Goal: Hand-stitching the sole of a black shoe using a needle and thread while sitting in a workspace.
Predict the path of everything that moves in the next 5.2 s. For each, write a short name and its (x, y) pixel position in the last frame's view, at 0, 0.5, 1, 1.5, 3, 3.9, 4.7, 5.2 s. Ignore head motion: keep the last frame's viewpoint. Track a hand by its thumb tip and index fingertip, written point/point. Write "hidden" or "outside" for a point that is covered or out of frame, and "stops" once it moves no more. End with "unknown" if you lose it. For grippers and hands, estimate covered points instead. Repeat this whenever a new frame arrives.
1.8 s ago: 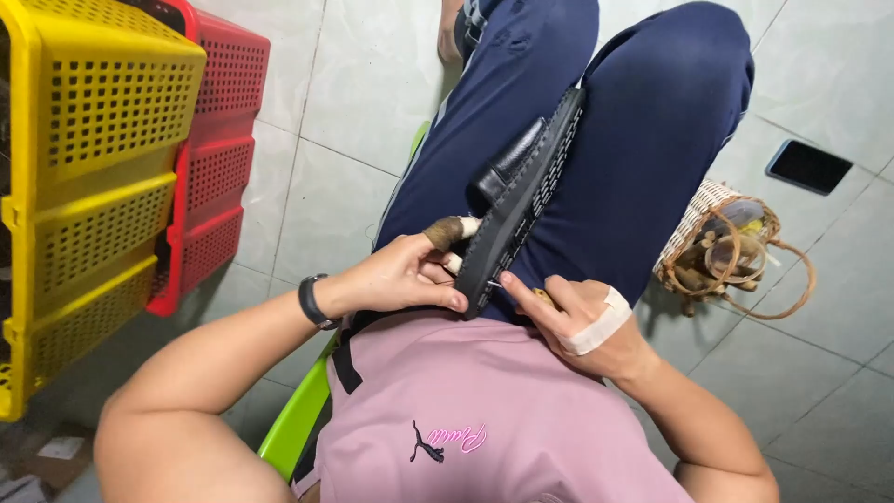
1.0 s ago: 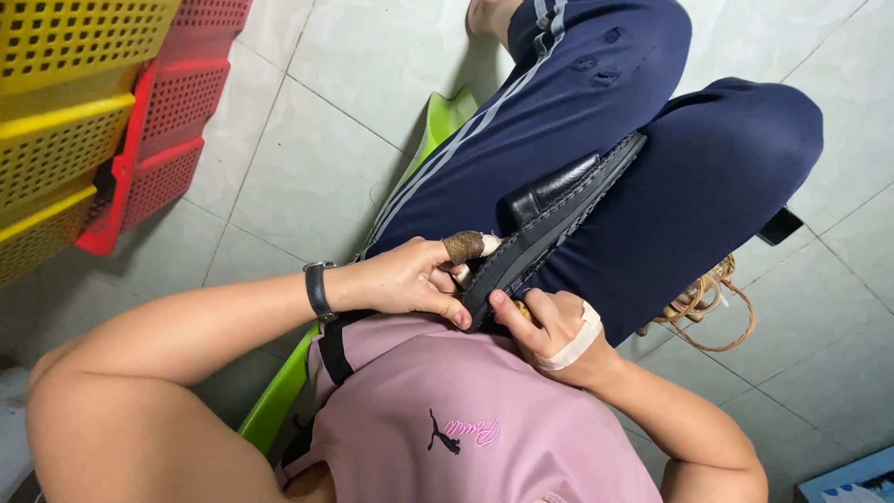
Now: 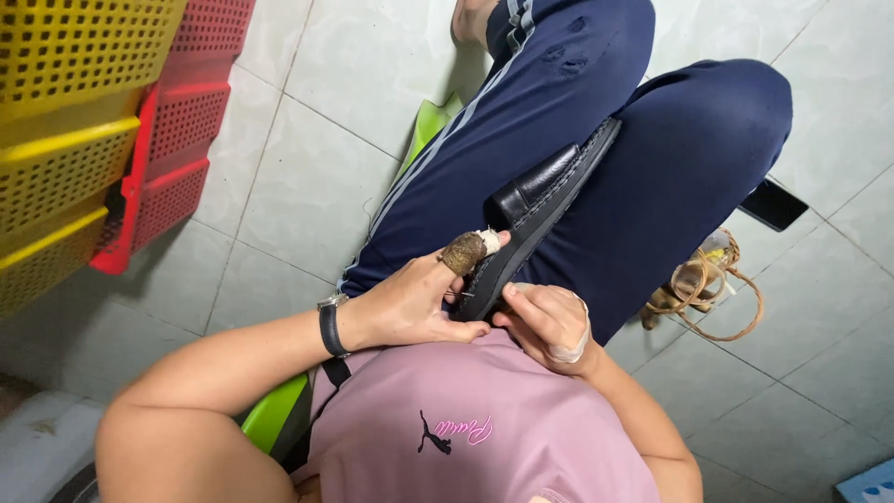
wooden-handled stitching awl: (511, 306) (525, 301) (498, 297) (507, 308) hidden hidden (555, 317) (566, 316)
dark stitching thread: hidden hidden hidden (446, 300) hidden hidden (526, 308) (601, 320)
left hand: (495, 340)/(490, 271) (479, 337)/(492, 267) (488, 330)/(454, 287) (426, 296)/(430, 287) (473, 314)/(494, 274) (517, 353)/(525, 275) (510, 335)/(522, 276) (470, 310)/(488, 279)
right hand: (496, 318)/(499, 291) (513, 310)/(501, 287) (493, 304)/(494, 282) (502, 313)/(511, 298) (529, 328)/(512, 297) (534, 328)/(514, 299) (541, 327)/(554, 278) (869, 395)/(838, 405)

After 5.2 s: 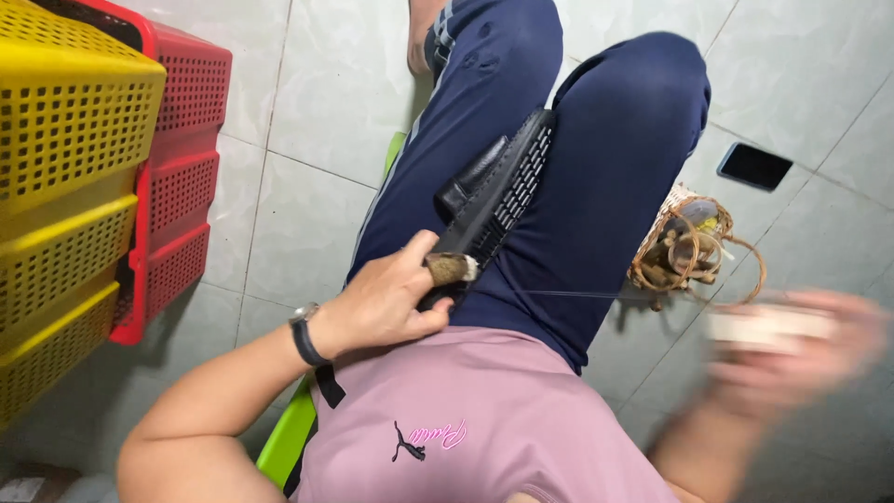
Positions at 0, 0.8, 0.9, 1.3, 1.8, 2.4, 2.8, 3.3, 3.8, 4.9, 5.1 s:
black slide sandal: (492, 203) (479, 209) (479, 208) (487, 209) (488, 207) (605, 211) (619, 218) (611, 41) (632, 26) (817, 222) (841, 389)
wooden-handled stitching awl: (541, 292) (559, 288) (571, 286) (623, 276) (702, 260) (613, 286) (647, 287) (671, 190) (718, 160) (731, 349) (740, 398)
dark stitching thread: (587, 295) (594, 264) hidden hidden hidden hidden hidden hidden hidden hidden hidden
left hand: (448, 304)/(461, 272) (482, 332)/(475, 232) (481, 332)/(477, 230) (483, 327)/(482, 228) (475, 319)/(479, 230) (560, 346)/(591, 297) (539, 64)/(575, 66) outside outside (530, 89)/(591, 7) (523, 85)/(575, 18)
right hand: (863, 316)/(828, 329) (545, 291)/(542, 285) (548, 320)/(544, 322) (575, 311)/(558, 320) (696, 233)/(700, 223) (569, 295)/(602, 235) (612, 302)/(630, 234) (728, 121)/(688, 122) (775, 105)/(717, 100) (788, 328)/(784, 323) (801, 394)/(778, 401)

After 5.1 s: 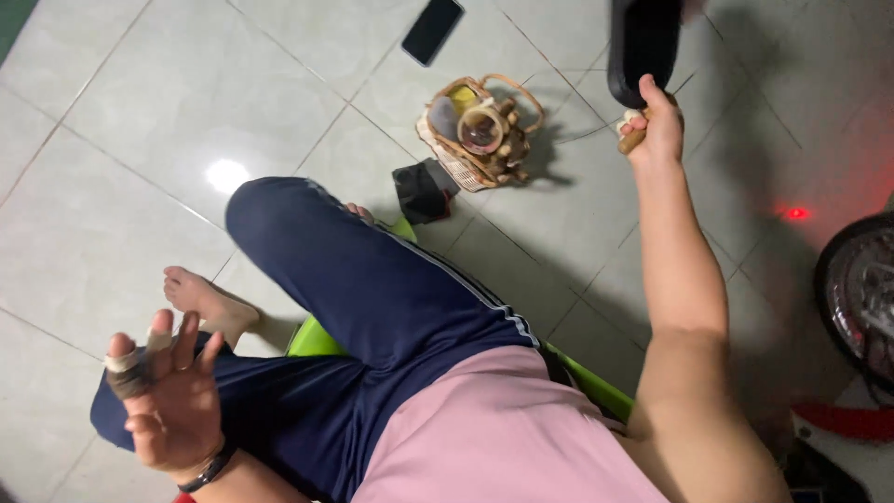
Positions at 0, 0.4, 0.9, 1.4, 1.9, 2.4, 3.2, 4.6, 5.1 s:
black slide sandal: (645, 42) (607, 133) (520, 162) stops
black slide sandal: hidden hidden hidden hidden outside outside hidden (298, 281) (261, 290)
wooden-handled stitching awl: (631, 137) (593, 179) (541, 193) (464, 215) (341, 250) (346, 232) (351, 277) (284, 199) (280, 196)
long dark stitching thread: hidden hidden hidden hidden hidden hidden hidden (193, 463) (222, 367)
left hand: (136, 419)/(122, 340) (181, 436)/(168, 371) outside (232, 461)/(201, 426) outside outside outside (291, 271)/(264, 264) (170, 448)/(171, 442)
right hand: (645, 77)/(648, 100) (599, 145)/(602, 150) (431, 162)/(434, 155) (433, 156)/(429, 135) (316, 263)/(303, 250) (319, 247)/(309, 234) (317, 259)/(295, 256) (256, 240)/(223, 206) (275, 220)/(247, 208)

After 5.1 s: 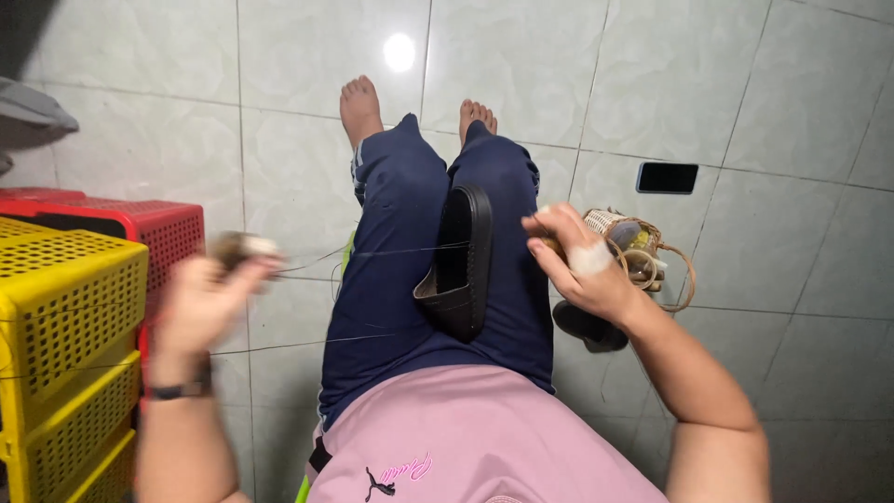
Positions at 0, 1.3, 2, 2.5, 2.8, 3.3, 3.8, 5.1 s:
black slide sandal: (460, 263) (449, 253) (453, 237) (454, 234) (449, 231) (436, 234) (433, 217) (437, 225)
wooden-handled stitching awl: (550, 243) (523, 235) (481, 222) (474, 213) (470, 208) (517, 226) (480, 235) (509, 224)
long dark stitching thread: (356, 254) (266, 218) (232, 229) (252, 235) (247, 225) (250, 215) (256, 224) (421, 197)
left hand: (268, 261)/(274, 259) (472, 236)/(459, 198) (437, 242)/(429, 239) (449, 226)/(443, 228) (434, 204)/(434, 196) (402, 205)/(408, 199) (426, 239)/(423, 224) (387, 208)/(350, 133)
right hand: (527, 247)/(520, 219) (530, 243)/(482, 215) (484, 232)/(472, 209) (476, 222)/(466, 202) (474, 217)/(462, 198) (525, 236)/(500, 204) (452, 241)/(446, 243) (667, 83)/(650, 81)

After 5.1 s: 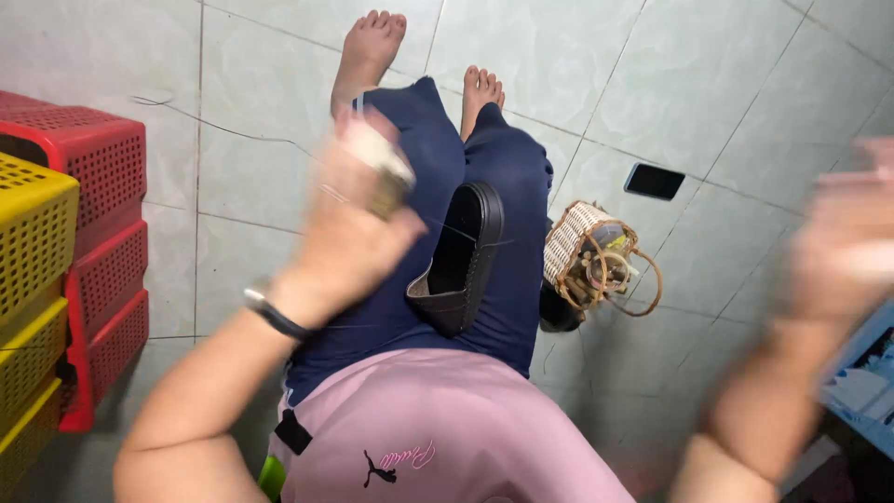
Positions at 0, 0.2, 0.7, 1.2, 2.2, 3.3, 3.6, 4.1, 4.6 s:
black slide sandal: (460, 260) (460, 260) (458, 253) (455, 260) (450, 265) (445, 253) (437, 251) (433, 243) (433, 243)
wooden-handled stitching awl: (538, 271) (542, 269) (540, 266) (539, 262) (534, 245) (537, 265) (538, 269) (522, 276) hidden
long dark stitching thread: (454, 231) (452, 255) (305, 156) (405, 213) (337, 315) (508, 242) (453, 234) (460, 253) (451, 233)
left hand: (405, 223)/(383, 139) (449, 274)/(435, 279) (463, 44)/(499, 69) (329, 178)/(310, 182) (486, 259)/(464, 223) (456, 246)/(467, 223) (420, 229)/(417, 233) (437, 243)/(444, 263) (370, 180)/(361, 175)
right hand: (747, 181)/(728, 170) (507, 269)/(518, 219) (504, 244)/(493, 226) (522, 271)/(503, 249) (524, 258)/(503, 228) (614, 285)/(564, 236) (510, 272)/(499, 254) (491, 278)/(485, 273) (696, 243)/(700, 255)

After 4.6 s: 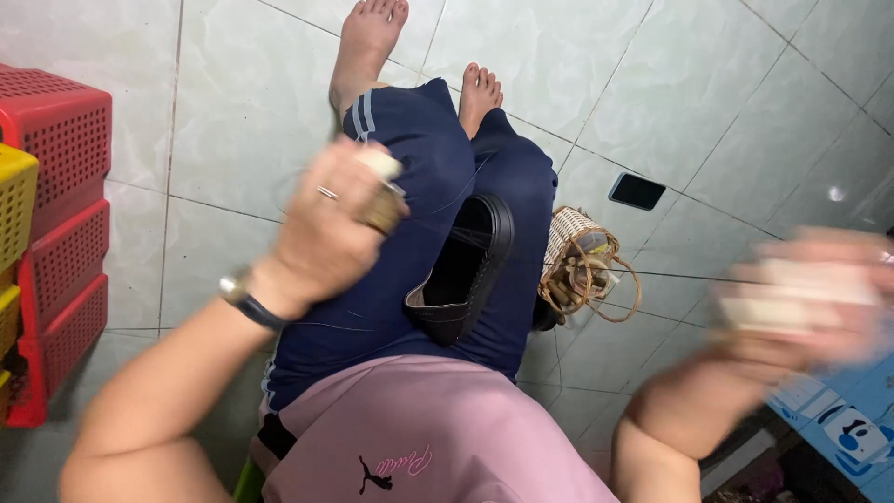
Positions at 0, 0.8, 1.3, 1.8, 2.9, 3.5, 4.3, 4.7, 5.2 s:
black slide sandal: (464, 270) (491, 284) (495, 270) (482, 262) (434, 285) (471, 277) (498, 261) (494, 262) (493, 271)
wooden-handled stitching awl: hidden hidden (564, 265) (562, 257) (546, 254) (527, 250) (562, 259) (577, 273) (550, 280)
long dark stitching thread: (468, 240) (338, 185) (381, 329) (396, 225) (442, 220) (456, 246) (493, 249) (491, 251) (487, 254)
left hand: (387, 180)/(377, 175) (531, 188)/(556, 203) (537, 149)/(527, 152) (334, 155)/(323, 137) (494, 279)/(478, 224) (436, 260)/(420, 272) (496, 251)/(490, 235) (512, 259)/(502, 239) (486, 282)/(483, 242)
right hand: (710, 265)/(712, 278) (531, 255)/(527, 237) (528, 247)/(530, 223) (545, 264)/(519, 235) (544, 265)/(520, 234) (530, 258)/(522, 230) (550, 261)/(524, 238) (549, 278)/(543, 247) (518, 281)/(511, 278)

